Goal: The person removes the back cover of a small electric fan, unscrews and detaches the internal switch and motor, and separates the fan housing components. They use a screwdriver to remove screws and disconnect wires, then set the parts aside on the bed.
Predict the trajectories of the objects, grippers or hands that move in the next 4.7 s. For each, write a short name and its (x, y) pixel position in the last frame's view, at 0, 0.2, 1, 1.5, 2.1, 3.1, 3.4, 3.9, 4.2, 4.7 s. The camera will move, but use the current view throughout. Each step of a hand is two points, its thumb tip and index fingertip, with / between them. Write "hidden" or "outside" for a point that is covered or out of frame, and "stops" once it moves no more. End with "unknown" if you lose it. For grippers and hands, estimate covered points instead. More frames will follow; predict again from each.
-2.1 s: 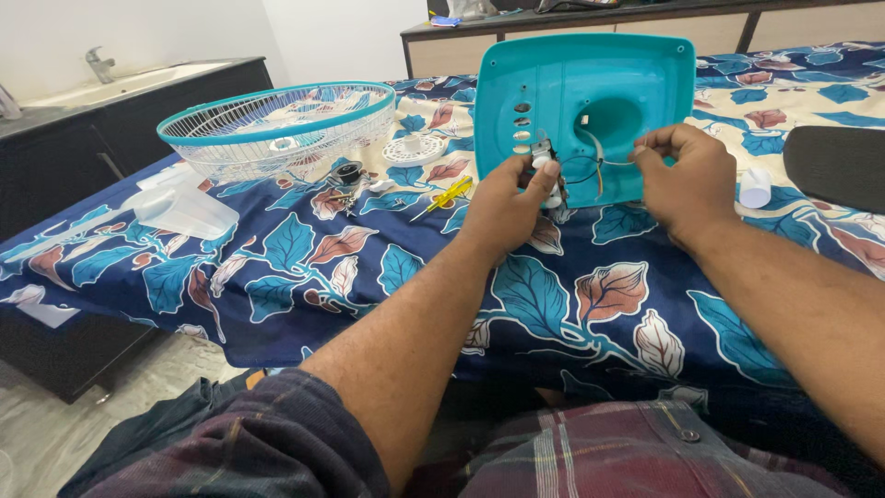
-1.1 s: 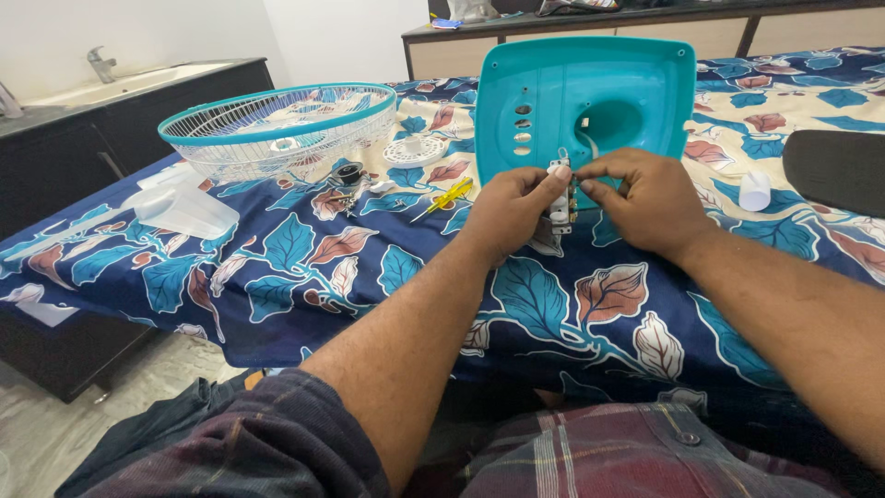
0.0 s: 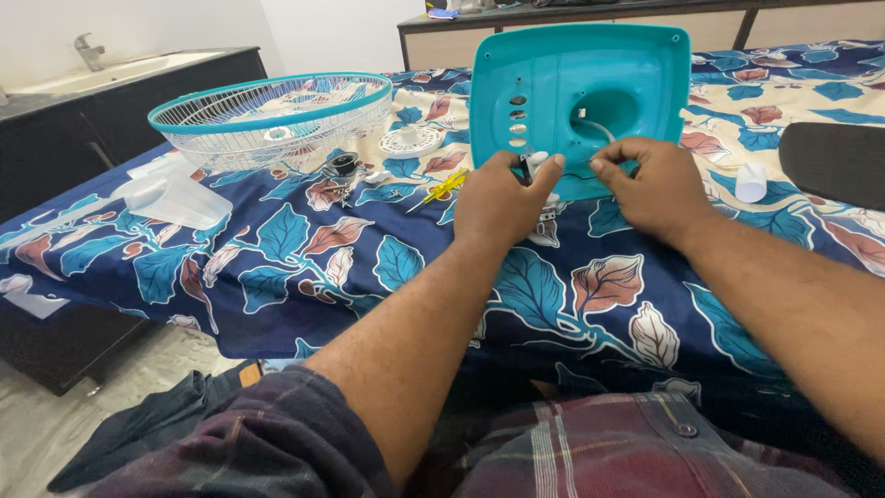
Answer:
black switch block with white buttons: (536, 169) (519, 168) (583, 224) stops
white cable with coloured wires: (607, 136) (604, 132) (598, 137) (593, 136) (587, 148) (595, 141) (594, 138) (586, 139) (584, 138) (602, 134)
left hand: (556, 164)/(519, 167) (548, 157)/(509, 142) (577, 174)/(568, 170) (567, 184)/(557, 191) (561, 179)/(553, 187) (605, 183)/(589, 170) (605, 181)/(591, 168) (582, 167)/(574, 165) stops
right hand: (595, 167)/(600, 163) (596, 166)/(598, 164) (585, 176)/(588, 170) (574, 183)/(575, 174) (595, 162)/(597, 173) (604, 148)/(598, 173) (595, 153)/(590, 176) (591, 157)/(589, 176) (593, 152)/(592, 182) (613, 144)/(606, 161)

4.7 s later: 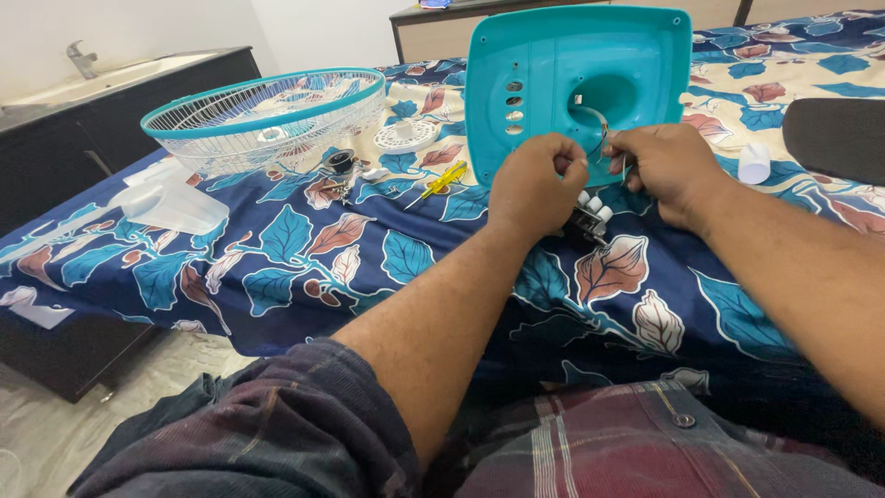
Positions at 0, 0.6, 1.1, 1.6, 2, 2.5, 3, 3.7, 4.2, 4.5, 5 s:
black switch block with white buttons: (589, 217) (589, 217) (589, 217) (589, 217) (589, 217) (589, 217) (589, 217) (589, 217) (589, 217) (575, 219) (551, 214)
white cable with coloured wires: (603, 127) (587, 131) (601, 127) (614, 119) (603, 115) (618, 120) (614, 123) (624, 121) (609, 135) stops
left hand: (585, 165)/(578, 160) (583, 169)/(574, 176) (559, 168)/(550, 162) (567, 172)/(561, 156) (587, 172)/(580, 171) (587, 177)/(578, 179) (621, 179)/(595, 181) (548, 148)/(542, 154) (556, 151)/(550, 154) (542, 144)/(543, 140) (534, 225)/(549, 198)
right hand: (614, 137)/(607, 154) (596, 148)/(596, 168) (615, 138)/(603, 149) (633, 121)/(624, 138) (611, 128)/(602, 155) (603, 137)/(606, 167) (604, 134)/(605, 168) (644, 140)/(647, 166) (658, 166)/(697, 128) (567, 203)/(597, 203) (576, 234)/(593, 185)

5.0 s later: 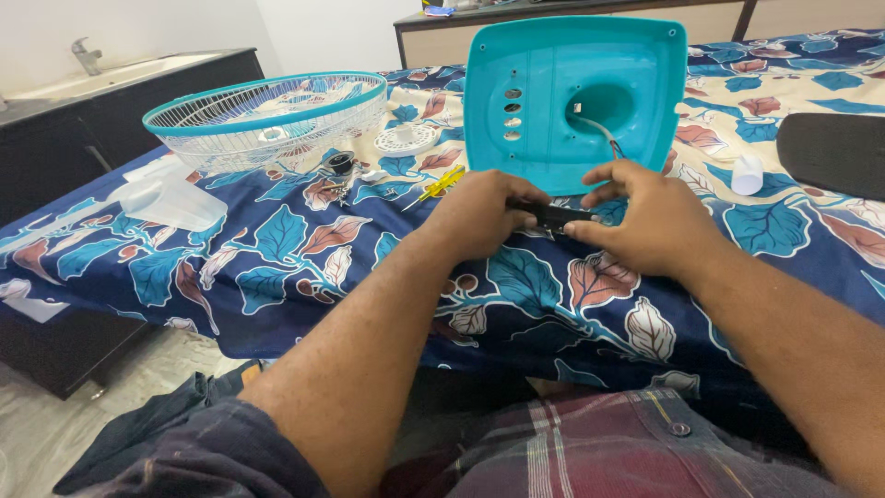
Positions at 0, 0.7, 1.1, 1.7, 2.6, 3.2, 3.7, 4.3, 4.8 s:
teal plastic fan base: (574, 102) (574, 102) (574, 102) (574, 102) (588, 129) (636, 105) (774, 66) (789, 61) (799, 62)
black switch block with white buttons: (550, 214) (282, 189) stops
left hand: (532, 226)/(548, 200) (293, 201)/(269, 198) (288, 182)/(239, 164) (497, 160)/(441, 126) (440, 122)/(495, 121) (513, 168)/(515, 138) (523, 176)/(497, 140) (527, 183)/(530, 174) (530, 182)/(532, 176)
right hand: (574, 236)/(592, 188) (569, 239)/(585, 225) (570, 239)/(583, 225) (654, 131)/(716, 102) (705, 104)/(662, 103) (736, 120)/(677, 78) (814, 98)/(764, 99) (808, 100)/(762, 92) (835, 39)/(780, 41)

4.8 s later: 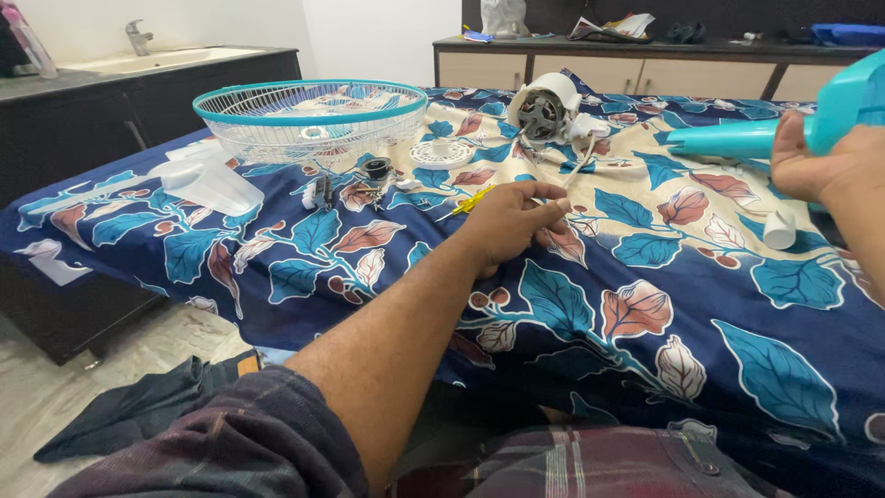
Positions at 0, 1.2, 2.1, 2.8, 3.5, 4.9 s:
fan motor in white housing: (545, 109) (545, 109) (545, 109) (545, 109) (541, 70) (525, 104)
white cable with coloured wires: (577, 166) (577, 166) (562, 153) (595, 163) (576, 174) (564, 170)
left hand: (565, 206)/(565, 201) (560, 205)/(561, 200) (572, 185)/(578, 193) (550, 93)/(548, 110) (524, 83)/(529, 96) (543, 129)/(550, 134)
right hand: (873, 99)/(818, 96) (737, 64)/(712, 92) (568, 121)/(579, 128) (607, 109)/(626, 93) (604, 113)/(612, 107) (612, 109)/(617, 111)

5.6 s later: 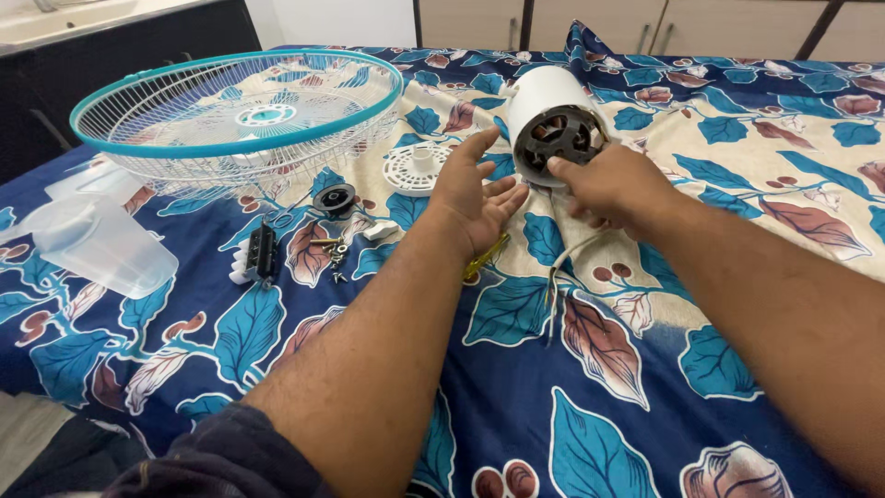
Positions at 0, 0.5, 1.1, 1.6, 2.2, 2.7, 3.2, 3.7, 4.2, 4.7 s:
fan motor in white housing: (556, 127) (538, 129) (535, 149) (534, 152) (541, 135) (560, 130) (613, 130) (606, 144) (594, 128) (582, 121)
white cable with coloured wires: (574, 250) (567, 255) (566, 292) (572, 294) (578, 269) (602, 270) (621, 253) (615, 251) (607, 253) (604, 259)
left hand: (489, 130)/(490, 165) (474, 110)/(490, 168) (552, 138)/(506, 175) (505, 115)/(494, 189) (467, 124)/(511, 179) (490, 114)/(531, 171) (604, 188)/(514, 97) (604, 221)/(553, 88) (577, 193)/(546, 87) (562, 178)/(555, 131)
right hand: (556, 166)/(575, 204) (566, 148)/(569, 165) (571, 177)/(578, 205) (593, 199)/(628, 135) (620, 134)/(661, 91) (670, 118)/(666, 111) (745, 114)/(682, 110) (725, 109)/(659, 101) (688, 119)/(673, 101) (666, 143)/(643, 136)

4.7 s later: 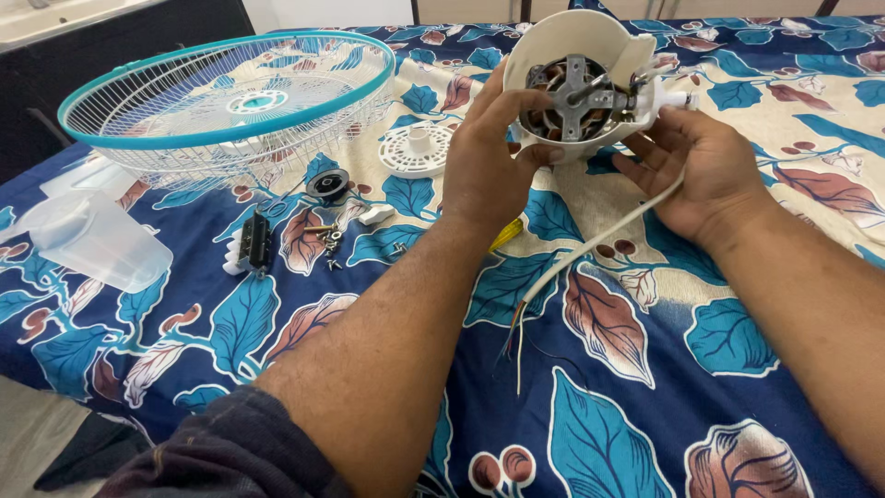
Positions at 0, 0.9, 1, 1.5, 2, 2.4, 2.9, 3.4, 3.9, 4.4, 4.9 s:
fan motor in white housing: (575, 87) (588, 101) (582, 108) (560, 136) (559, 137) (597, 156) stops
white cable with coloured wires: (602, 237) (571, 271) (572, 268) (573, 276) (574, 273) (591, 303) (591, 303) (591, 303) (604, 294) (848, 142) outside
yellow screwdriver: (506, 234) (506, 234) (506, 234) (506, 234) (506, 234) (506, 234) (537, 306) (677, 360) (676, 349) outside (784, 177)
left hand: (558, 153)/(549, 101) (548, 164)/(517, 81) (549, 168)/(521, 85) (492, 170)/(515, 136) (492, 179)/(514, 146) (398, 12)/outside (494, 288)/(480, 272) (566, 303)/(555, 286) (586, 322)/(565, 306) (588, 204)/(570, 203) (594, 256)/(576, 220)
right hand: (670, 111)/(646, 105) (571, 171)/(648, 61) (577, 180)/(637, 70) (584, 209)/(611, 89) (638, 195)/(606, 100) (653, 197)/(640, 103) (666, 249)/(674, 232) (607, 319)/(588, 240) (624, 323)/(600, 279) (874, 104)/(863, 109) (696, 183)/(700, 180)

